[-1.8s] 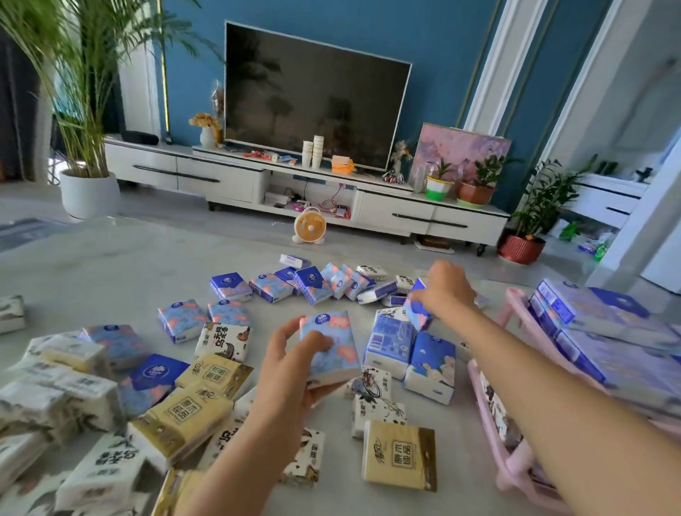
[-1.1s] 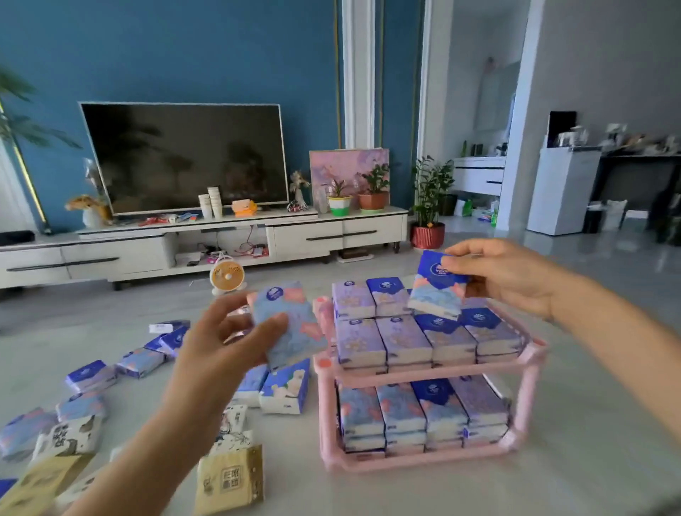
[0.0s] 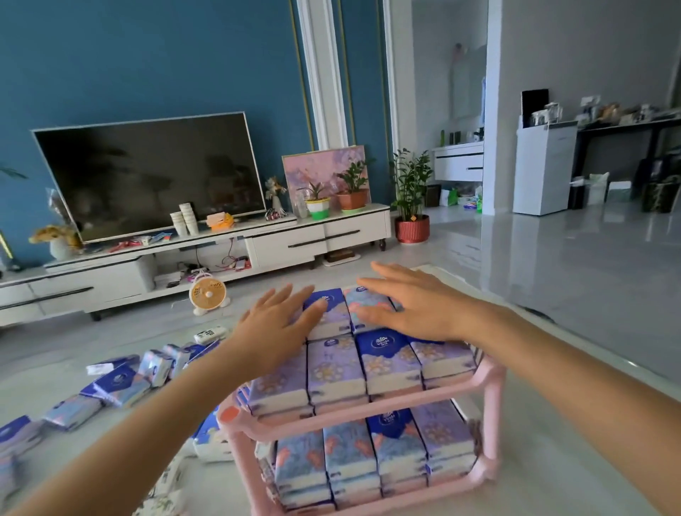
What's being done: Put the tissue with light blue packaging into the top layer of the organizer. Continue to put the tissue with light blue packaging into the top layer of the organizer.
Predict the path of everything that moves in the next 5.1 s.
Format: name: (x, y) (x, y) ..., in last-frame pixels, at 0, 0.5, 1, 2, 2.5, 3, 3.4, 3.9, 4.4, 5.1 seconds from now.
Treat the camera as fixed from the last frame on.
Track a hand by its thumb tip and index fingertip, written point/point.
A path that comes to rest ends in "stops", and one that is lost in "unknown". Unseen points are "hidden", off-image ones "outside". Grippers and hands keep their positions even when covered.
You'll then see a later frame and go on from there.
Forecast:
light blue tissue pack with navy top: (199, 359) (199, 359) (199, 359) (199, 359) (199, 359) (199, 359) (199, 359) (199, 359) (199, 359) (134, 340)
light blue floral tissue pack: (237, 352) (237, 352) (237, 352) (237, 352) (237, 352) (237, 352) (237, 352) (237, 352) (233, 354) (196, 328)
left hand: (328, 302)/(316, 281) (329, 321)/(328, 291) (338, 312)/(334, 283) (345, 314)/(339, 285) (284, 264)/(285, 256) (281, 271)/(276, 313) (244, 269)/(255, 279) (108, 446)/(127, 434) (167, 374)/(168, 360) (111, 337)/(108, 339)
right hand: (357, 309)/(353, 275) (357, 311)/(352, 283) (395, 290)/(383, 275) (368, 310)/(352, 285) (412, 251)/(401, 239) (399, 281)/(404, 264) (397, 256)/(392, 238) outside (224, 349)/(226, 332) (178, 335)/(183, 332)

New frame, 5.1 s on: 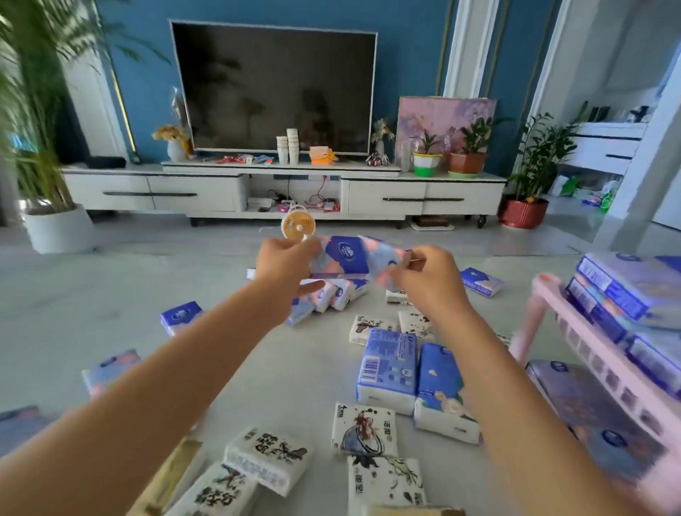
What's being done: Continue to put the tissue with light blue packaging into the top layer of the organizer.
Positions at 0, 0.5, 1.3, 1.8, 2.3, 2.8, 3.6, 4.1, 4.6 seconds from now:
light blue tissue pack with navy top: (340, 256) (439, 228) outside outside outside stops
light blue floral tissue pack: (385, 261) outside outside outside outside outside outside outside outside
left hand: (320, 245)/(315, 247) (410, 223)/(418, 219) outside outside outside outside outside outside outside
right hand: (390, 264)/(395, 263) outside outside outside outside outside outside outside outside

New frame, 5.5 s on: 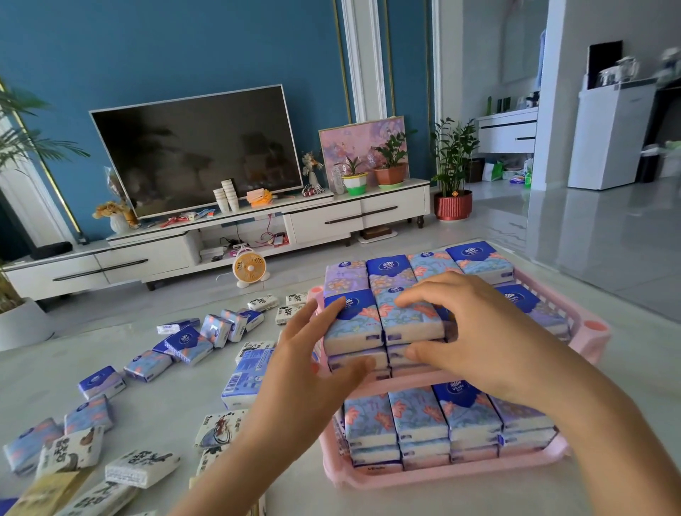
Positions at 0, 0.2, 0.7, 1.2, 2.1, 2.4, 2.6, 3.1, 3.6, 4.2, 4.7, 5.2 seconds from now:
light blue tissue pack with navy top: (188, 345) (188, 345) (188, 345) (188, 345) (182, 345) (189, 347) (98, 383) (90, 438) (100, 428) (51, 397) (387, 289) (475, 301)
light blue floral tissue pack: (215, 330) (215, 330) (215, 330) (215, 330) hidden hidden hidden (205, 331) (202, 346) (130, 357) (540, 250) (512, 293)
left hand: (376, 361)/(360, 302) (374, 357)/(366, 304) (373, 355)/(366, 302) (280, 369)/(272, 330) (80, 421)/(92, 406) (57, 425)/(71, 401) (31, 401)/(59, 402) (80, 427)/(81, 428) (82, 422)/(87, 424) (19, 392)/outside (507, 340)/(390, 231) (545, 312)/(472, 242)
right hand: (394, 339)/(381, 288) (395, 336)/(381, 289) (395, 336)/(383, 291) (279, 364)/(279, 325) (159, 348)/(176, 318) (170, 359)/(189, 332) (63, 412)/(73, 381) (191, 335)/(203, 311) (190, 363)/(208, 335) (109, 340)/(121, 316) (555, 194)/(574, 193) (528, 245)/(537, 247)

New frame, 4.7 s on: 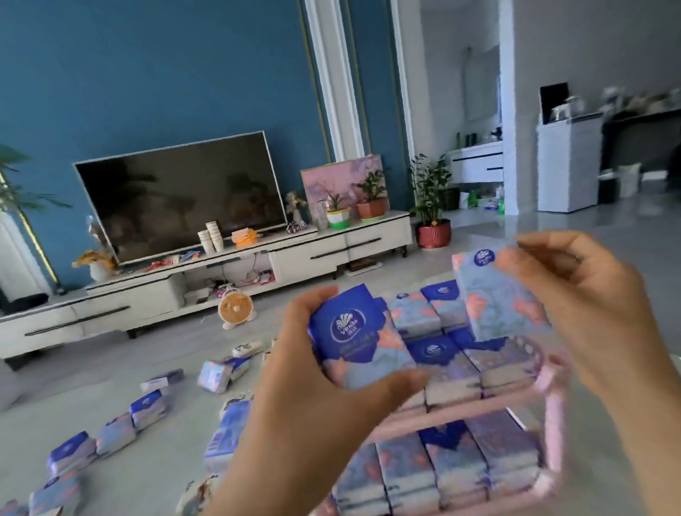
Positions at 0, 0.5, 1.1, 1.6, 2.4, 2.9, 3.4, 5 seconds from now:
light blue tissue pack with navy top: (360, 343) (448, 342) (437, 345) stops
light blue floral tissue pack: (498, 293) (481, 331) (496, 337) (492, 337) (486, 332) stops
left hand: (461, 393)/(357, 291) (506, 353)/(440, 286) (379, 367)/(336, 297) (371, 349)/(326, 302) (493, 374)/(429, 299) (480, 366)/(429, 298) (467, 372)/(430, 303) (290, 298)/(303, 308)
right hand: (502, 245)/(517, 245) (490, 285)/(498, 287) (488, 323)/(474, 301) (482, 336)/(471, 315) (477, 271)/(449, 282) (480, 273)/(456, 283) (518, 338)/(483, 320) (497, 263)/(467, 272)

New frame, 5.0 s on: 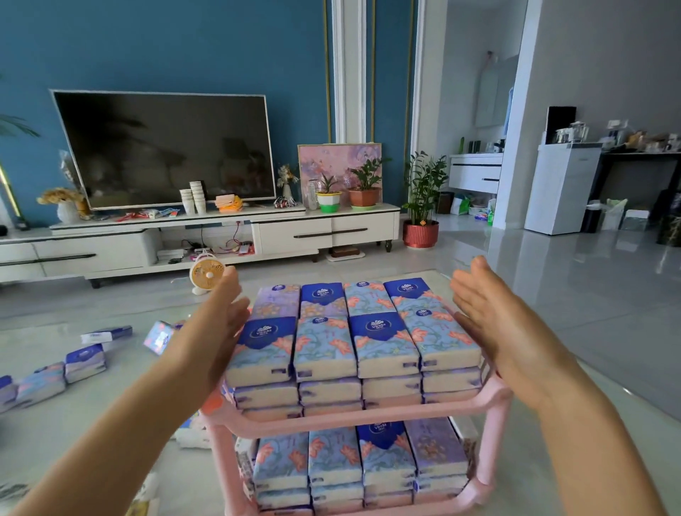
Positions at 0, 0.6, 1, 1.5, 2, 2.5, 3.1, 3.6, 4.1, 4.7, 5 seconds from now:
left hand: (238, 267)/(256, 282) (263, 272)/(281, 301) (244, 264)/(267, 290) (223, 388)/(233, 324) outside/(6, 492) outside outside outside outside outside outside
right hand: (464, 266)/(433, 271) (437, 259)/(408, 268) (457, 252)/(434, 250) (326, 356)/(315, 298) outside outside outside outside outside outside outside

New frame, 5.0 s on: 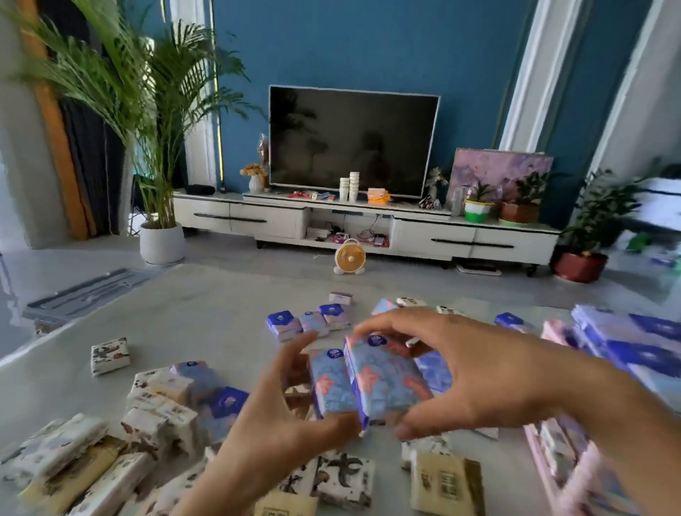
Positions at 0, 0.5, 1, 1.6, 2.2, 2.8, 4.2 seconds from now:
light blue floral tissue pack: (333, 381) (629, 283) (641, 316) (645, 315) (635, 311) stops
light blue floral tissue pack: (385, 375) outside outside outside outside stops
left hand: (360, 441)/(336, 339) outside/(599, 268) (675, 341)/(616, 298) (657, 337)/(634, 308) (649, 333)/(584, 323) (436, 363)/(426, 355) (399, 327)/(379, 305)
right hand: (384, 435)/(342, 330) outside outside/(663, 293) outside/(660, 294) outside (518, 341)/(494, 331) (399, 321)/(403, 313)

